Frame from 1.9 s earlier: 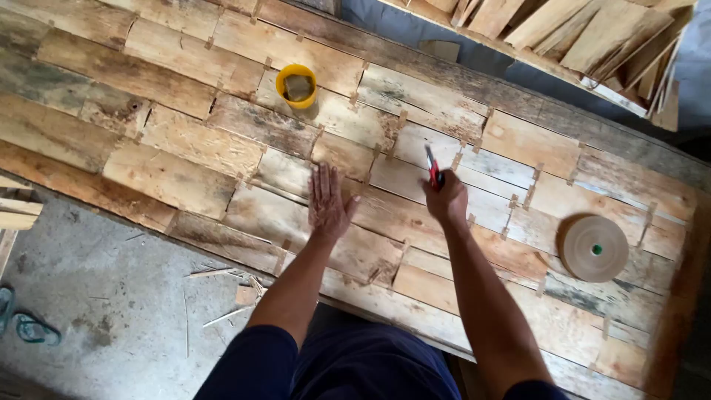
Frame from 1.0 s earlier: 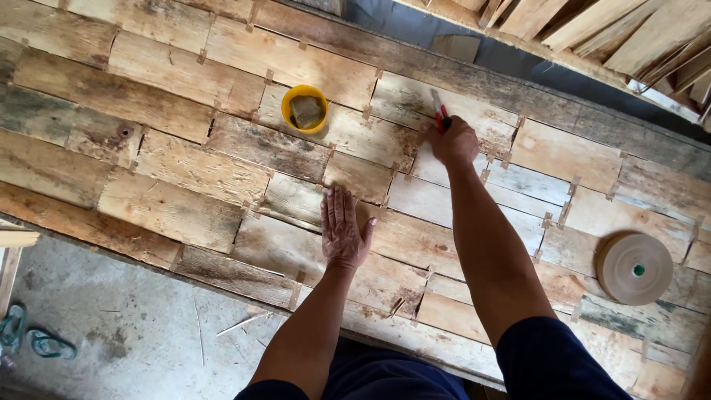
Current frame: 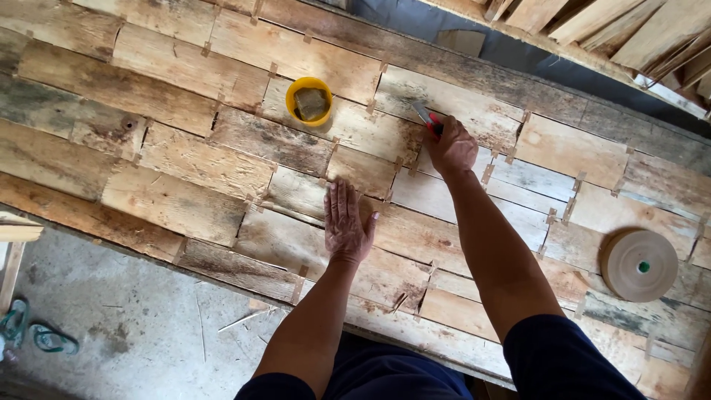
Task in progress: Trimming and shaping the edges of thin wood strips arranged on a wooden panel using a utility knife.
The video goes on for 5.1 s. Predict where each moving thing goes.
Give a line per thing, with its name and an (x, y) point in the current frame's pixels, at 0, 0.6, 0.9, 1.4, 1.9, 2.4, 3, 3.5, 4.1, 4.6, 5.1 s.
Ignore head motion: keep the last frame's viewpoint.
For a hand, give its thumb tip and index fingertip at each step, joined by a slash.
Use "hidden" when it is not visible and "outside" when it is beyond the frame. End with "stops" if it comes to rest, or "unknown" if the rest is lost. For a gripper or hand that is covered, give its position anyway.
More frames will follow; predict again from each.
red utility knife: (430, 121) (451, 106) (448, 107) (435, 118) (450, 118) (462, 108) (467, 99) (459, 104) (454, 116) (460, 115) (463, 116)
right hand: (420, 131)/(441, 125) (429, 115)/(445, 126) (428, 119)/(447, 123) (425, 123)/(445, 128) (440, 134)/(448, 128) (453, 112)/(464, 104) (450, 111)/(461, 102) (446, 113)/(457, 103) (441, 124)/(452, 118) (443, 127)/(455, 123) (449, 126)/(460, 121)

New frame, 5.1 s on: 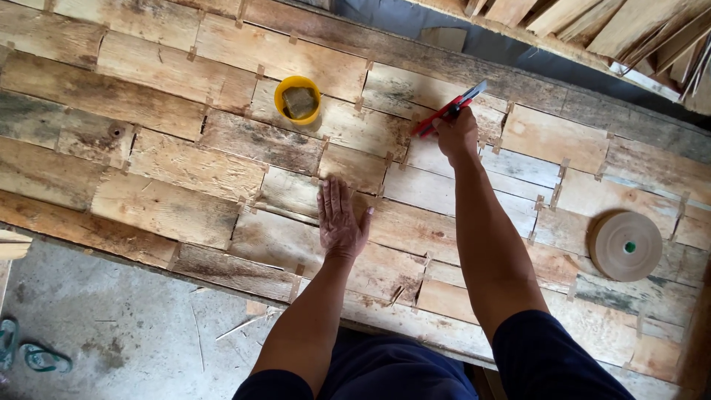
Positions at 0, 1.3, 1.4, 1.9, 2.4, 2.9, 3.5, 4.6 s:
red utility knife: (450, 109) (429, 149) (434, 150) (511, 158) (532, 225) (541, 239) (534, 281) (519, 293)
left hand: (372, 209)/(339, 180) (364, 207)/(335, 182) (364, 209)/(336, 184) (367, 218)/(351, 190) (448, 310)/(444, 283) (483, 353)/(473, 313) (481, 352)/(469, 312) (410, 305)/(411, 300)
right hand: (436, 120)/(447, 114) (421, 160)/(432, 151) (426, 164)/(437, 154) (499, 166)/(515, 162) (516, 237)/(526, 229) (533, 247)/(543, 237) (535, 301)/(548, 291) (501, 309)/(512, 307)

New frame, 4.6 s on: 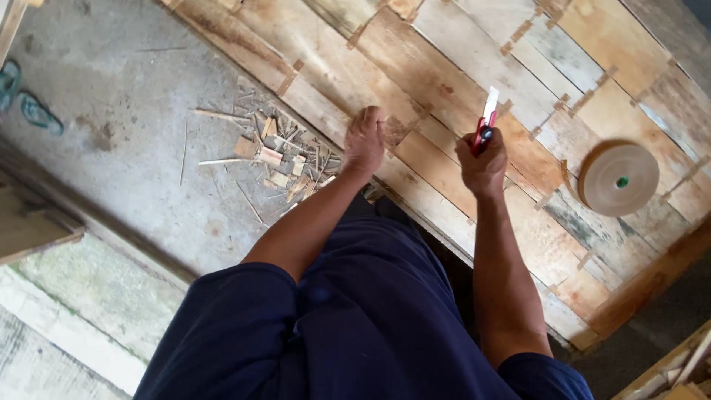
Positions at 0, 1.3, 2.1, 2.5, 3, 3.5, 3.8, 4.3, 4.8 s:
red utility knife: (485, 128) (442, 172) (445, 159) (447, 157) (450, 152) (420, 144) (390, 151) (385, 140) (397, 133)
left hand: (378, 120)/(380, 116) (353, 109)/(349, 82) (359, 93)/(365, 59) (357, 91)/(354, 52) (343, 72)/(339, 37) (352, 75)/(358, 31) (362, 82)/(378, 41) (367, 93)/(396, 64) (365, 91)/(390, 59)
right hand: (462, 140)/(473, 142) (422, 181)/(430, 180) (424, 169)/(431, 169) (427, 166)/(434, 166) (429, 159)/(437, 158) (393, 142)/(398, 147) (365, 147)/(373, 153) (366, 134)/(372, 142) (376, 126)/(380, 133)

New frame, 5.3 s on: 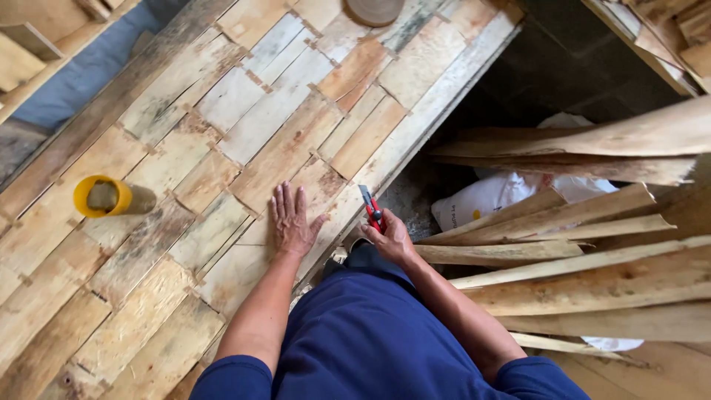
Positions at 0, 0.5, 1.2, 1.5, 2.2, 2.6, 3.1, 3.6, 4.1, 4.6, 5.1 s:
red utility knife: (373, 210) (371, 214) (379, 182) (341, 189) (304, 193) (317, 179) (336, 154) (337, 154) (333, 153) stops
left hand: (326, 214)/(299, 185) (318, 213)/(298, 186) (318, 237)/(294, 211) (313, 223)/(284, 200) (312, 222)/(281, 198) stops
right hand: (363, 226)/(371, 223) (362, 230)/(367, 223) (372, 192)/(377, 188) (341, 198)/(343, 187) (311, 203)/(306, 185) (323, 187)/(319, 176) (335, 166)/(339, 148) (336, 166)/(340, 149) (333, 164)/(338, 151) stops

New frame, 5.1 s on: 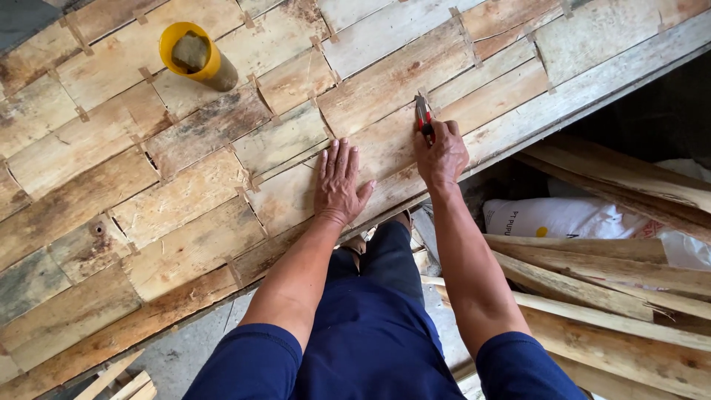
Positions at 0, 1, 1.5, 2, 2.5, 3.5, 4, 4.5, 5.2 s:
red utility knife: (424, 119) (430, 121) (425, 116) (422, 118) (416, 129) (415, 126) (413, 122) (412, 120) (408, 124)
right hand: (419, 135)/(430, 123) (420, 136)/(433, 126) (418, 131)/(431, 121) (416, 133)/(426, 126) (410, 142)/(423, 132) (409, 138)/(420, 131) (407, 134)/(417, 128) (406, 134)/(416, 130) (401, 135)/(412, 125)

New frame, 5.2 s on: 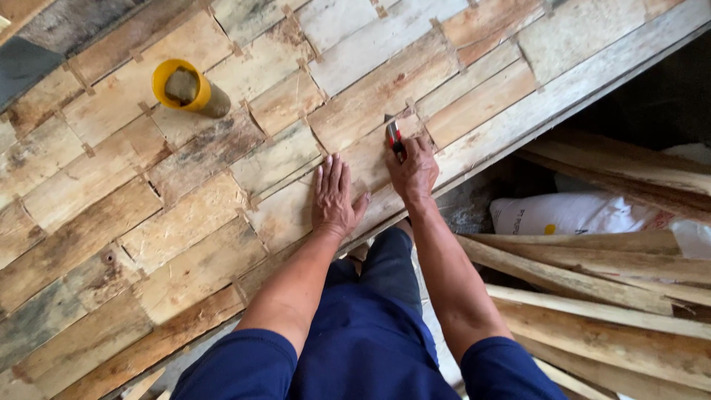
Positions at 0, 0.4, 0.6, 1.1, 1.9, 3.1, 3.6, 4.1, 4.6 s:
red utility knife: (396, 141) (393, 147) (391, 152) (388, 148) (383, 155) (395, 158) (407, 115) (386, 153) (384, 152)
right hand: (390, 152)/(400, 142) (386, 158)/(396, 150) (386, 161)/(396, 155) (382, 163)/(391, 158) (380, 166)/(387, 155) (390, 171)/(400, 159) (406, 126)/(412, 107) (401, 171)/(378, 145) (392, 163)/(386, 147)

